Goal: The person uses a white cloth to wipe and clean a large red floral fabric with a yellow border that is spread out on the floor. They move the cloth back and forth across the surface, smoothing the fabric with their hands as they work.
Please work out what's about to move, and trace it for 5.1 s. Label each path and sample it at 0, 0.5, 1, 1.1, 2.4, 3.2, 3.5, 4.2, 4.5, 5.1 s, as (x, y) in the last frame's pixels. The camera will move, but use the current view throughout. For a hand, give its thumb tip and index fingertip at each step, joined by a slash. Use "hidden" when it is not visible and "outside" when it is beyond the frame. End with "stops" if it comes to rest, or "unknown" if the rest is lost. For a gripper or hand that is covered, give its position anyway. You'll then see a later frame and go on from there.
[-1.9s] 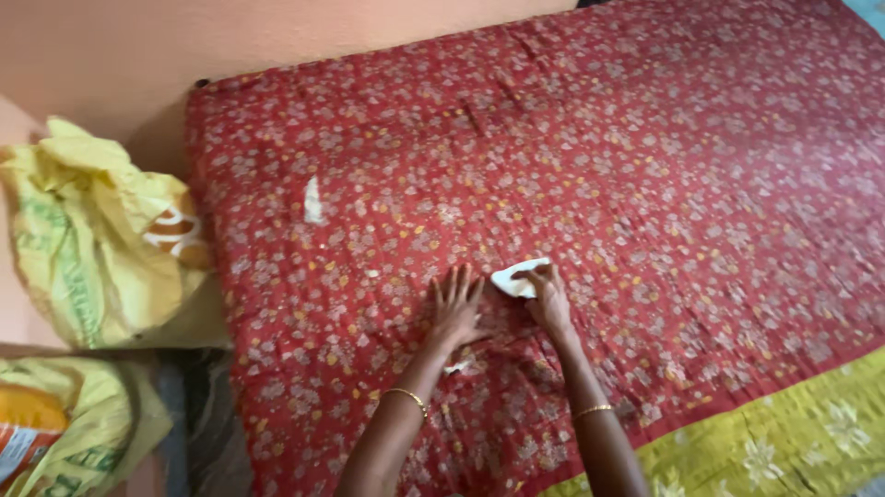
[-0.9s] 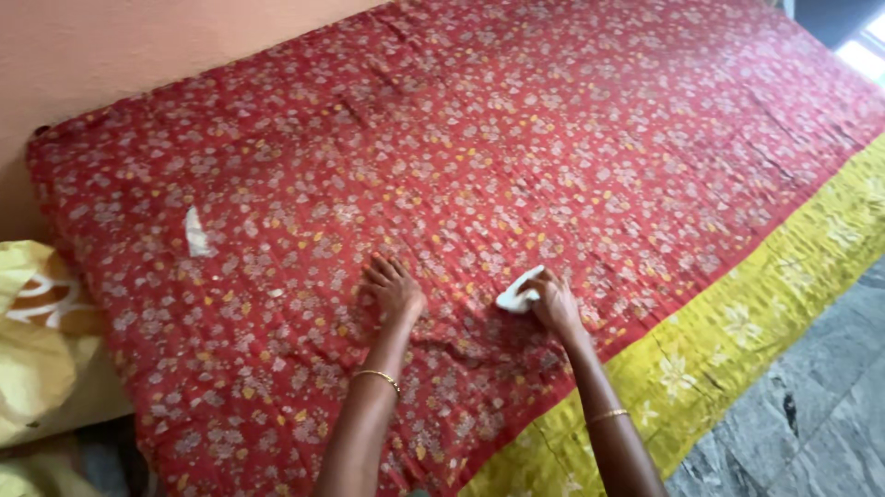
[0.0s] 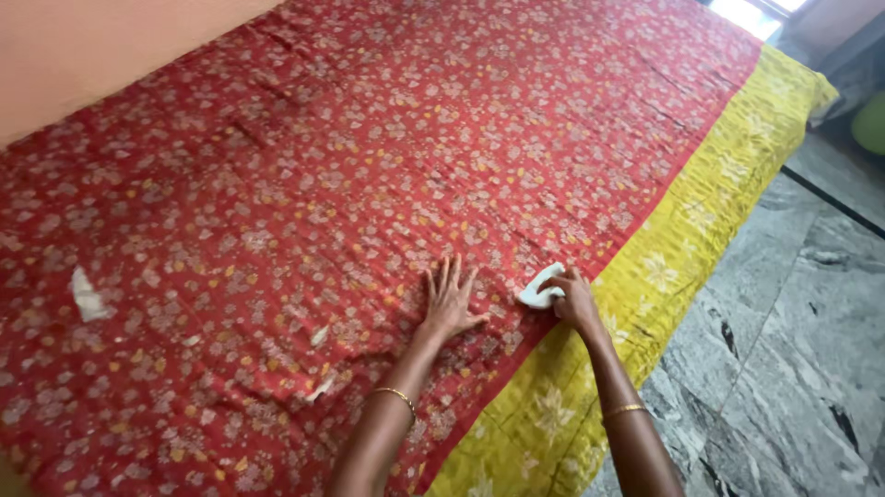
small white cloth: (541, 287) (621, 322) (531, 317) (555, 337) (489, 330) (468, 264) (415, 338) (404, 293) (388, 316) (392, 328)
left hand: (488, 321)/(473, 264) (505, 345)/(479, 267) (498, 345)/(478, 269) (501, 347)/(479, 268) (469, 356)/(449, 281) (394, 385)/(371, 326) (346, 421)/(344, 354) (356, 455)/(329, 391) (346, 452)/(328, 395) (354, 458)/(331, 396)
right hand: (561, 302)/(542, 289) (623, 310)/(630, 310) (554, 331)/(530, 317) (574, 338)/(557, 334) (511, 333)/(494, 324) (468, 271)/(473, 255) (427, 353)/(422, 327) (407, 303)/(400, 277) (394, 330)/(381, 299) (398, 346)/(386, 316)

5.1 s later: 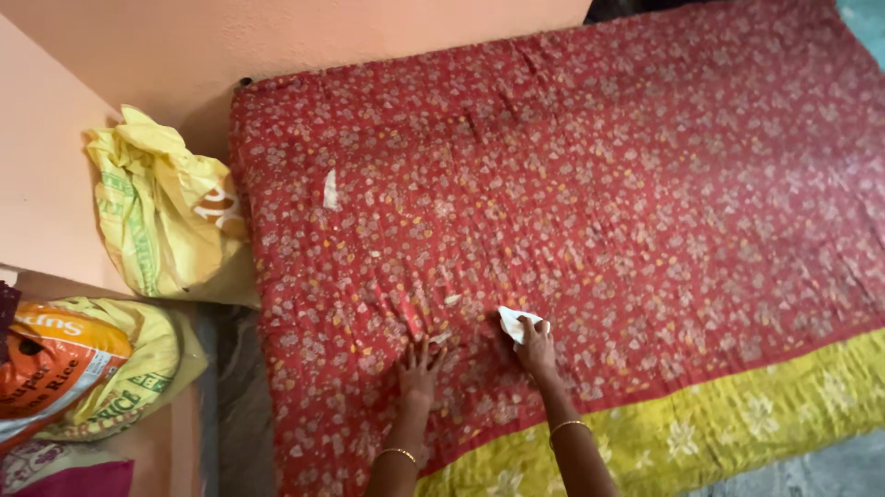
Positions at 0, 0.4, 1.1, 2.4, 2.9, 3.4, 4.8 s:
small white cloth: (517, 323) (482, 362) (517, 348) (427, 374) (494, 327) (378, 379) (398, 328)
left hand: (437, 399)/(444, 345) (419, 431)/(436, 373) (407, 459)/(415, 407) (349, 421)/(362, 361) (348, 419)/(370, 355) (342, 395)/(357, 365) (301, 360)/(295, 347)
right hand: (514, 339)/(518, 311) (487, 377)/(482, 355) (523, 363)/(529, 338) (445, 384)/(432, 369) (497, 347)/(499, 321) (396, 384)/(383, 369) (387, 344)/(402, 325)

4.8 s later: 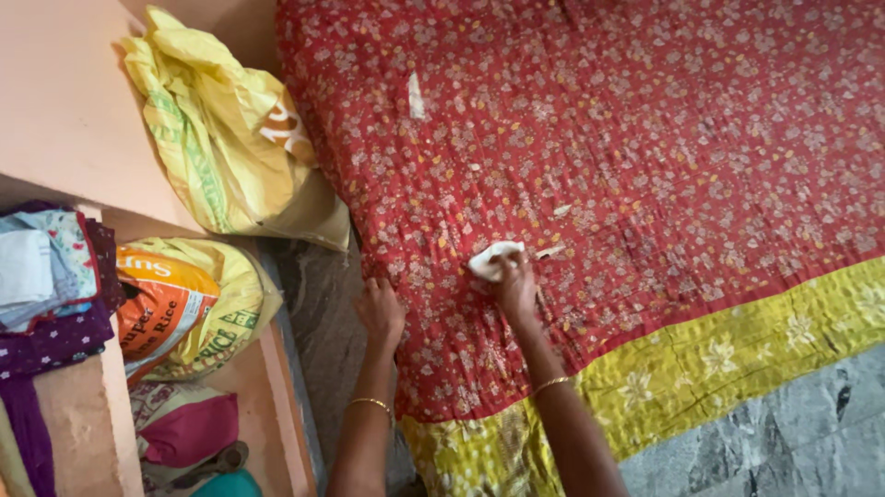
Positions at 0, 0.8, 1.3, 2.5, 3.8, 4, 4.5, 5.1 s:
small white cloth: (492, 260) (536, 283) (572, 377) (680, 287) (720, 366) (719, 328) (653, 341) (638, 330)
left hand: (392, 297)/(383, 285) (498, 332)/(486, 305) (537, 349)/(530, 312) (574, 358)/(569, 319) (564, 363)/(570, 315) (570, 367)/(568, 317) (571, 368)/(572, 317) (550, 362)/(578, 326)
right hand: (483, 277)/(496, 257) (552, 296)/(540, 282) (582, 371)/(569, 365) (689, 302)/(684, 287) (728, 366)/(724, 357) (729, 335)/(726, 324) (665, 354)/(657, 342) (638, 350)/(637, 331)

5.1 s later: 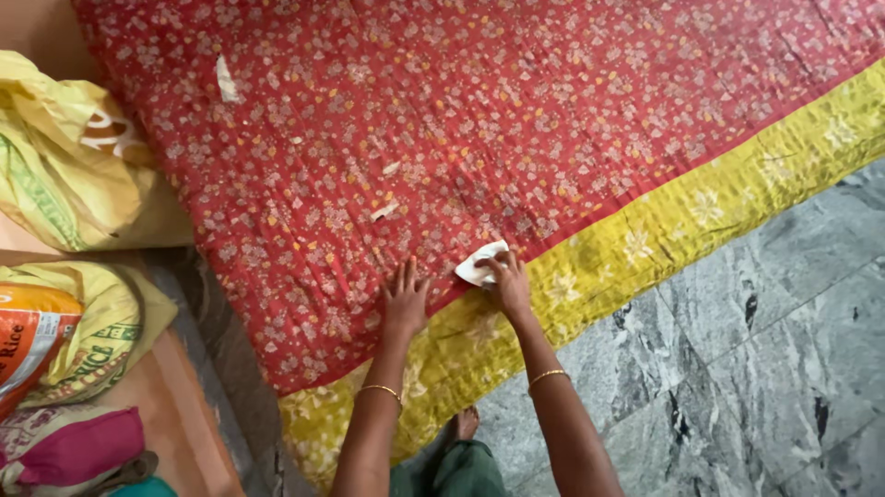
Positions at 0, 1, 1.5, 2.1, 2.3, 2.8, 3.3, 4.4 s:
small white cloth: (480, 265) (467, 308) (451, 290) (456, 372) (438, 321) (403, 352) (418, 320) (342, 377)
left hand: (408, 311)/(431, 272) (362, 328)/(391, 293) (331, 334)/(350, 295) (329, 374)/(348, 314) (325, 358)/(349, 313) (318, 422)/(334, 348) (324, 425)/(310, 359) (311, 399)/(317, 344)
right hand: (484, 284)/(478, 266) (473, 321)/(469, 310) (458, 308)/(458, 293) (460, 360)/(457, 356) (442, 321)/(441, 313) (413, 367)/(402, 356) (428, 337)/(424, 321) (346, 400)/(340, 386)

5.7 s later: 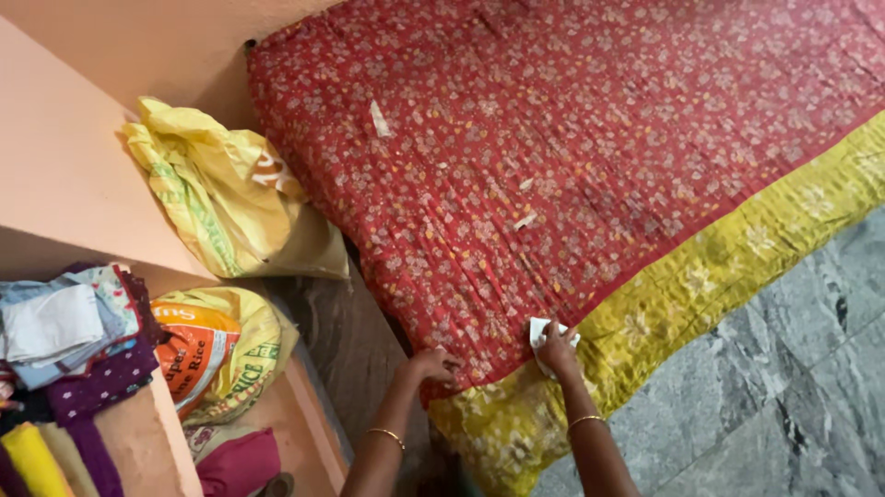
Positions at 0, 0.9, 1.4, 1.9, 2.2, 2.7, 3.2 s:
small white cloth: (545, 334) (576, 270) (568, 234) (466, 211) (582, 180) (452, 162) (527, 137)
left hand: (460, 386)/(467, 362) (434, 257)/(453, 219) (435, 235)/(460, 204) (445, 228)/(457, 205) (451, 195)/(459, 180) (431, 143)/(446, 127) (423, 164)/(449, 132)
right hand: (534, 336)/(548, 317) (577, 287)/(594, 266) (553, 251)/(576, 230) (476, 222)/(473, 197) (579, 197)/(594, 174) (464, 179)/(451, 161) (523, 155)/(532, 136)

